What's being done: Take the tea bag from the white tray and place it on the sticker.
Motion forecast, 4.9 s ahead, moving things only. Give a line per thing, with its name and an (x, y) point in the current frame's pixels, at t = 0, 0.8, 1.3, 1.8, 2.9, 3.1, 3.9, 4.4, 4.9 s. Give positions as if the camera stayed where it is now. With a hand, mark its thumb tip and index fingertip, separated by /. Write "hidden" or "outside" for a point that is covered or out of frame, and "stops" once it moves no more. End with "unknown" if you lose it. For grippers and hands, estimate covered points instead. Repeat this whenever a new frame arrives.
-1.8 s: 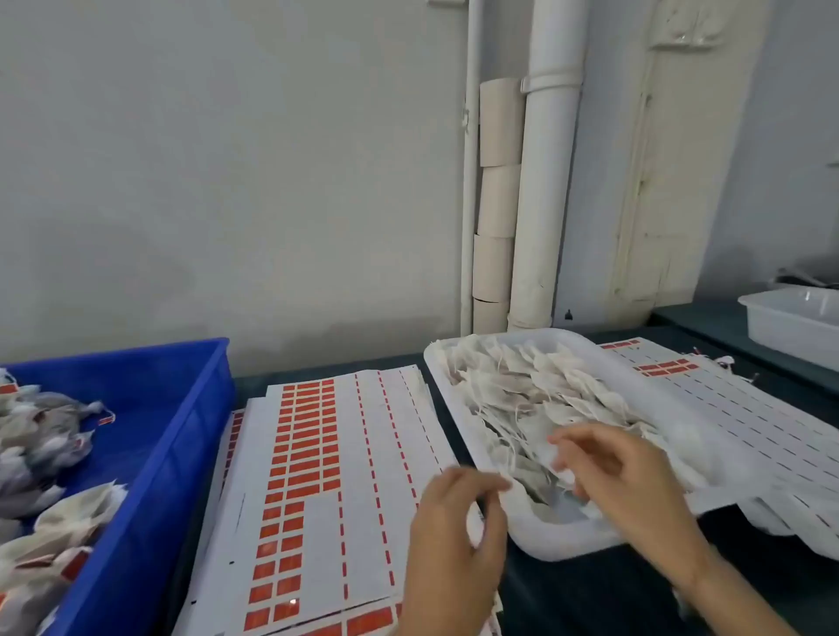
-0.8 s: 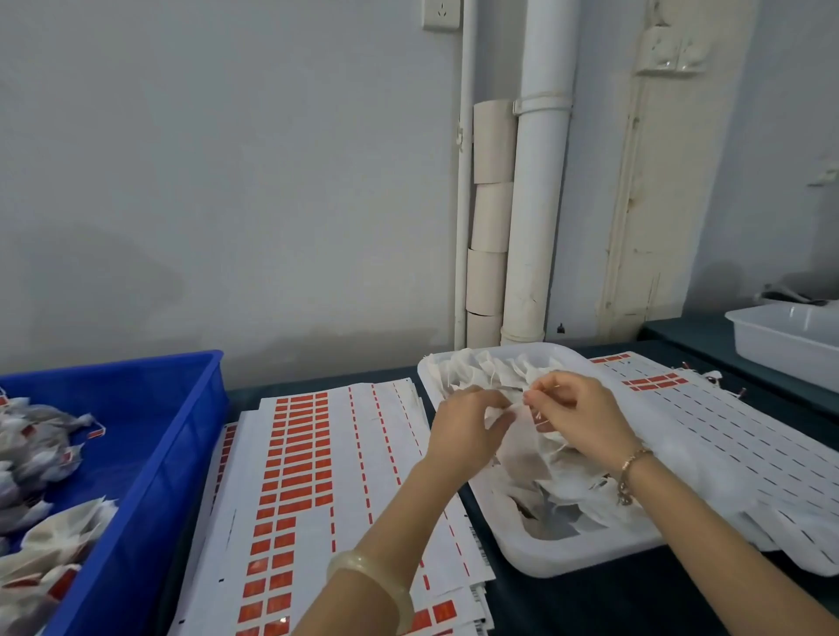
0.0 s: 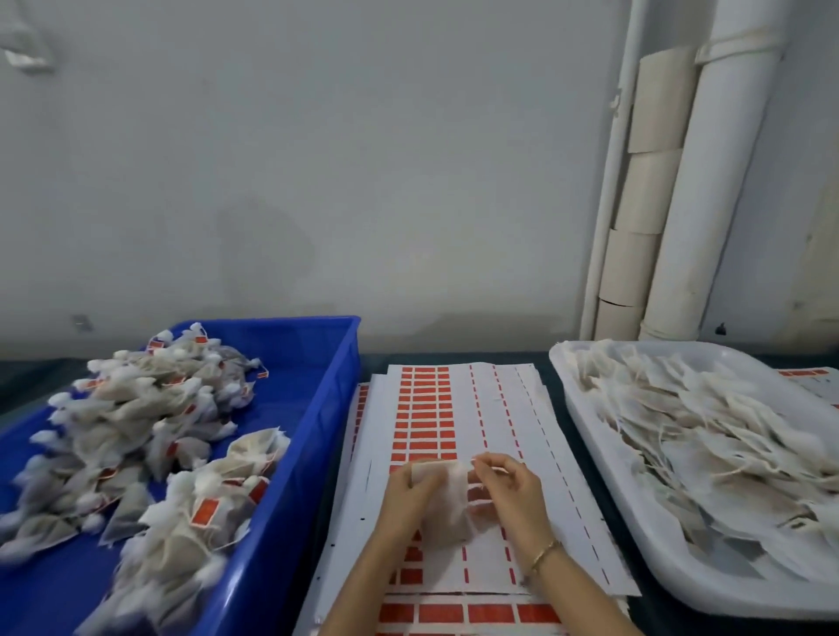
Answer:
white tea bag: (446, 504) (444, 505) (444, 512) (445, 511) (460, 493) (441, 488) (435, 500) (439, 501) (430, 504)
left hand: (453, 465)/(463, 446) (470, 479)/(451, 458) (464, 479)/(457, 476) (458, 482)/(461, 481) (456, 475)/(460, 482) (439, 471)/(455, 482) (443, 483)/(441, 481) (458, 503)/(466, 489) (428, 486)/(440, 474)
right hand: (471, 464)/(469, 461) (469, 482)/(462, 476) (473, 479)/(471, 476) (493, 465)/(490, 466) (532, 442)/(521, 439) (515, 453)/(507, 456) (468, 533)/(465, 527) (440, 513)/(436, 506) (450, 500)/(448, 483)

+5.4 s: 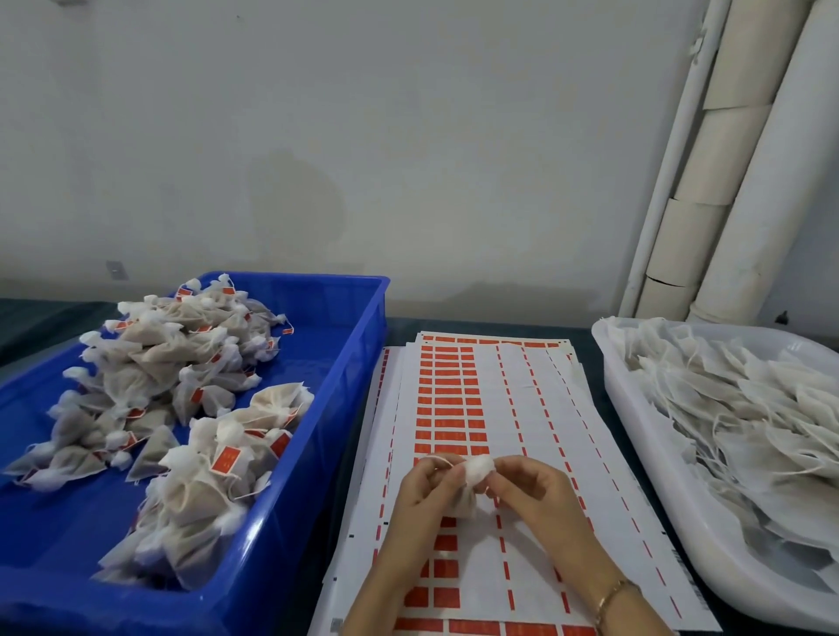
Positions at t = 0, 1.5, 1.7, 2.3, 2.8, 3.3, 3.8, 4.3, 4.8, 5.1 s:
white tea bag: (472, 485) (476, 510) (466, 514) (462, 518) (465, 501) (466, 502) (467, 503) (462, 498) (466, 490) (448, 444)
left hand: (465, 467)/(464, 459) (469, 466)/(474, 471) (473, 471)/(475, 475) (464, 464)/(480, 470) (476, 471)/(473, 461) (470, 472)/(472, 461) (481, 479)/(482, 473) (482, 472)/(483, 478) (472, 455)/(475, 436) (474, 446)/(487, 442)
right hand: (481, 478)/(480, 465) (483, 496)/(477, 473) (475, 503)/(469, 480) (466, 504)/(463, 482) (483, 485)/(485, 479) (486, 484)/(493, 481) (487, 492)/(492, 486) (499, 488)/(510, 479) (508, 454)/(505, 426) (488, 484)/(492, 433)

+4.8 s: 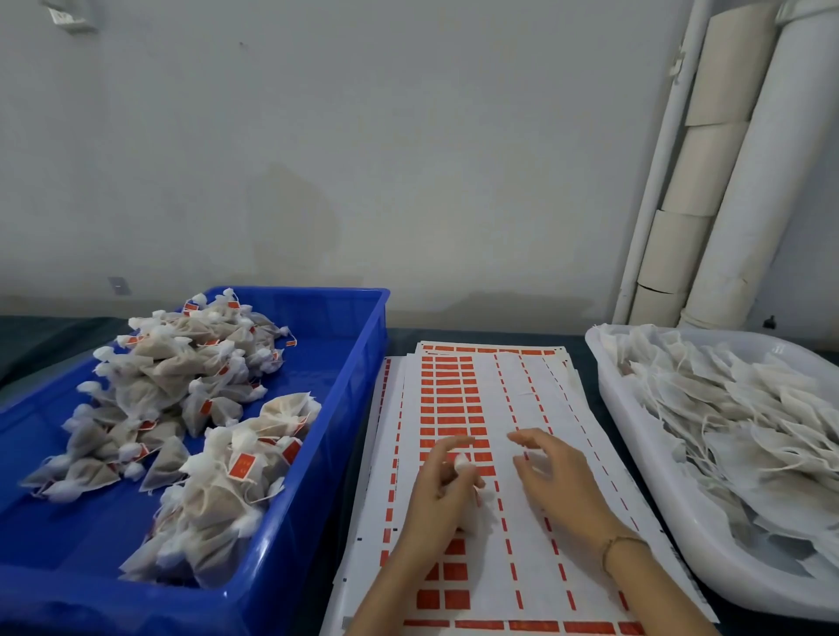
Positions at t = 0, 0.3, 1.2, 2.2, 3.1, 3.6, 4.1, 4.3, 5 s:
white tea bag: (468, 492) (450, 449) (457, 461) (452, 459) hidden hidden (432, 447) (431, 448) (447, 476)
red sticker: hidden hidden hidden hidden hidden hidden (478, 459) (479, 460) (520, 446)
left hand: (474, 459)/(476, 440) (475, 450)/(488, 446) (495, 483)/(483, 456) (496, 473)/(485, 460) (493, 467)/(489, 463) (490, 460)/(485, 459) (479, 455)/(476, 452) (483, 456)/(478, 454) (463, 445)/(477, 425)
right hand: (507, 457)/(504, 431) (489, 486)/(492, 438) (490, 490)/(501, 437) (492, 484)/(497, 468) (490, 483)/(498, 449) (491, 483)/(499, 448) (472, 470)/(477, 443) (477, 472)/(479, 458) (512, 450)/(513, 442)

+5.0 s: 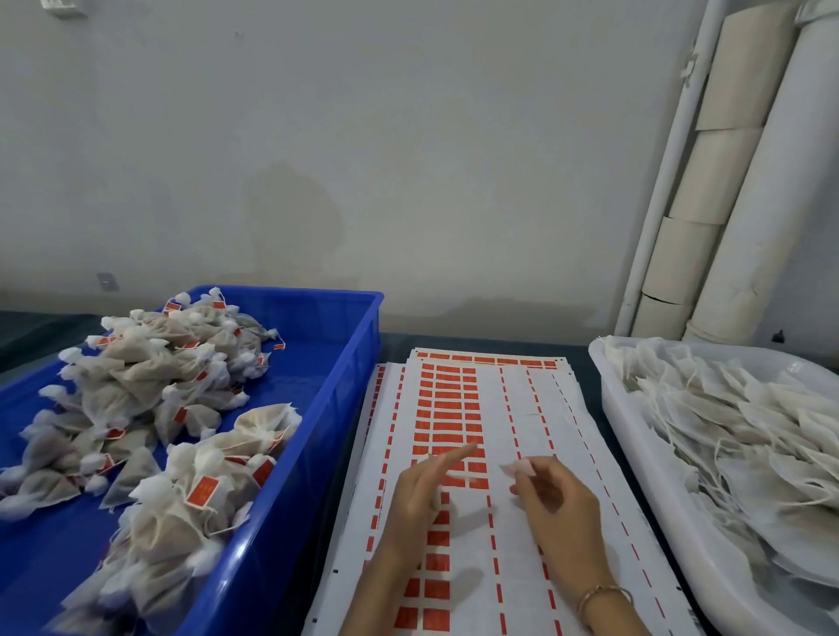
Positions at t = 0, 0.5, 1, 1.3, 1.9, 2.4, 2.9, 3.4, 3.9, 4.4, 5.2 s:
white tea bag: (437, 501) (438, 503) (443, 489) (446, 481) (447, 503) (450, 487) (463, 502) (460, 498) (454, 496) stops
red sticker: (518, 468) (470, 496) (520, 459) (522, 460) (477, 491) (537, 451) (509, 489) (504, 491) (496, 492) stops
left hand: (455, 467)/(471, 444) (456, 467)/(473, 441) (467, 467)/(482, 443) (460, 468)/(470, 465) (460, 462)/(471, 438) (478, 477)/(476, 474) (496, 500)/(498, 496) (494, 495)/(492, 491) (484, 489)/(486, 488) stops
right hand: (508, 472)/(510, 464) (466, 499)/(455, 498) (517, 457)/(485, 499) (523, 464)/(485, 494) (477, 494)/(453, 504) (534, 453)/(499, 473) (501, 488)/(502, 467) (495, 492)/(494, 475) (491, 496)/(492, 476) (488, 486)/(491, 477) (494, 491)/(493, 482)

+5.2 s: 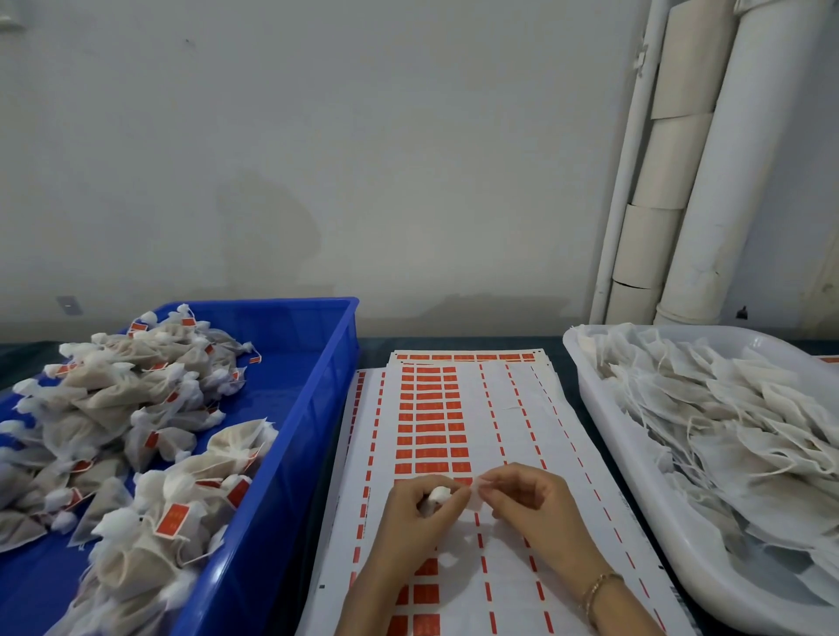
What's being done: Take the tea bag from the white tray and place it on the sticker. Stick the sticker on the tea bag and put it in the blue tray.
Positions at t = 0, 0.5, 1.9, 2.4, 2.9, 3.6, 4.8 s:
white tea bag: (437, 498) (430, 495) (431, 494) (437, 497) (452, 502) (220, 412) hidden
left hand: (466, 483)/(468, 486) (455, 478)/(456, 496) (457, 477)/(460, 482) (468, 487)/(468, 486) (461, 482)/(448, 460) (210, 398)/(224, 373) (679, 471)/(681, 486)
right hand: (477, 489)/(475, 480) (477, 500)/(467, 481) (491, 486)/(488, 485) (479, 486)/(479, 488) (468, 487)/(467, 472) (215, 385)/(222, 379) (700, 517)/(708, 534)

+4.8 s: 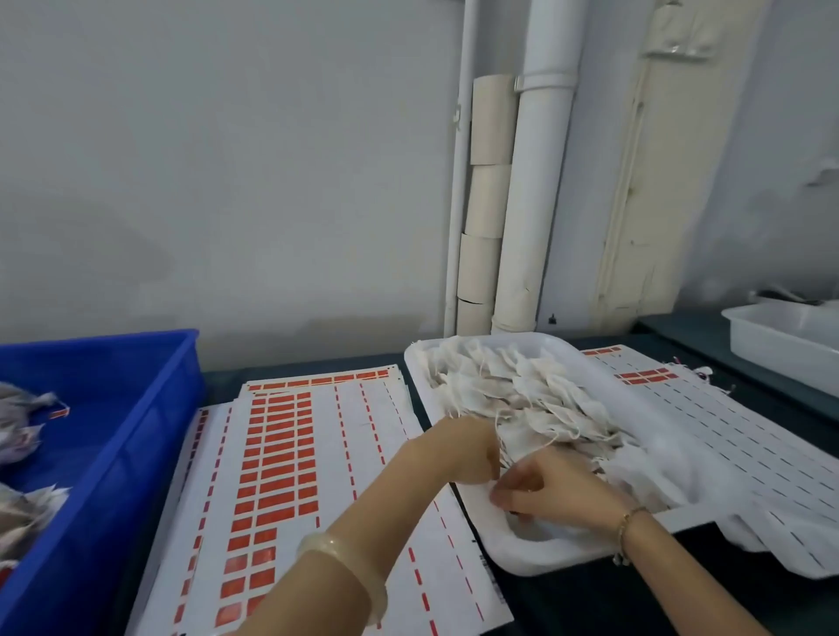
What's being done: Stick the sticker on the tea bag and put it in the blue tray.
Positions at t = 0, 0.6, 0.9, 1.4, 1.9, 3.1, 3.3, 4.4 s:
white tea bag: (514, 452) (454, 424) (331, 501) (290, 518) (278, 535) (278, 555) (279, 556) (318, 564)
left hand: (478, 458)/(483, 470) (447, 388)/(440, 397) (296, 435)/(320, 443) (298, 503)/(278, 495) (306, 554)/(333, 526) (286, 503)/(297, 503) (284, 512)/(288, 514) (338, 532)/(339, 532)
right hand: (488, 493)/(495, 505) (464, 390)/(459, 395) (333, 450)/(321, 452) (344, 461)/(324, 470) (310, 513)/(307, 504) (312, 515)/(310, 505) (315, 514)/(314, 505) (379, 459)/(375, 460)

